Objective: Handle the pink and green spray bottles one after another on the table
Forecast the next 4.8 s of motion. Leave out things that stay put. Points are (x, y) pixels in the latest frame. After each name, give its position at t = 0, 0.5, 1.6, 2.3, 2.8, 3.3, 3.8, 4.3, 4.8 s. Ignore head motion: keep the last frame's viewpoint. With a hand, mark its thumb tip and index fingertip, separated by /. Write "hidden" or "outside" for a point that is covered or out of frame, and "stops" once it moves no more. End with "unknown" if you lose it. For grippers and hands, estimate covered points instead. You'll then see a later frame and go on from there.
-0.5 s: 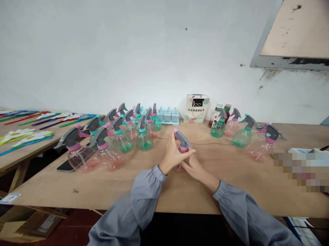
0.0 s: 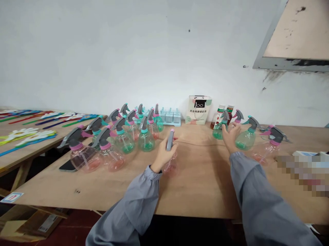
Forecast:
pink spray bottle: (169, 156) (172, 155) (176, 165) (177, 162) (177, 165) (176, 165) (148, 153) (138, 150) (137, 149)
green spray bottle: (220, 128) hidden (201, 148) (202, 148) (201, 148) (201, 148) (200, 148) (200, 149) (199, 152)
left hand: (178, 143)/(177, 135) (176, 140)/(177, 134) (174, 146)/(178, 139) (173, 145)/(173, 142) (175, 146)/(176, 144) (174, 147)/(174, 144) (155, 138)/(154, 134) (144, 135)/(134, 128) (165, 147)/(147, 130)

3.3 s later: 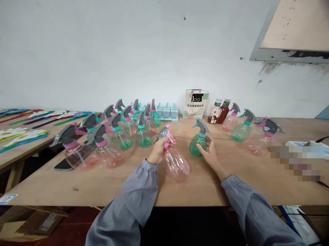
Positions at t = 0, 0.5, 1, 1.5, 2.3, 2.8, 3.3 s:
pink spray bottle: (175, 158) (147, 148) (136, 146) stops
green spray bottle: (199, 141) (198, 141) (198, 142) (197, 145) (173, 151) (173, 153) (175, 157)
pink spray bottle: (261, 139) (261, 139) (261, 139) (261, 139) (261, 139) (231, 141) (206, 142)
left hand: (172, 141)/(173, 139) (152, 133)/(152, 129) (141, 130)/(131, 124) (163, 142)/(144, 125) (179, 132)/(177, 128) (172, 138)/(176, 132) (173, 141)/(175, 138)
right hand: (197, 144)/(205, 136) (197, 144)/(204, 136) (197, 145)/(204, 136) (193, 149)/(200, 138) (254, 134)/(284, 132) (225, 138)/(234, 137) (201, 141)/(207, 136)

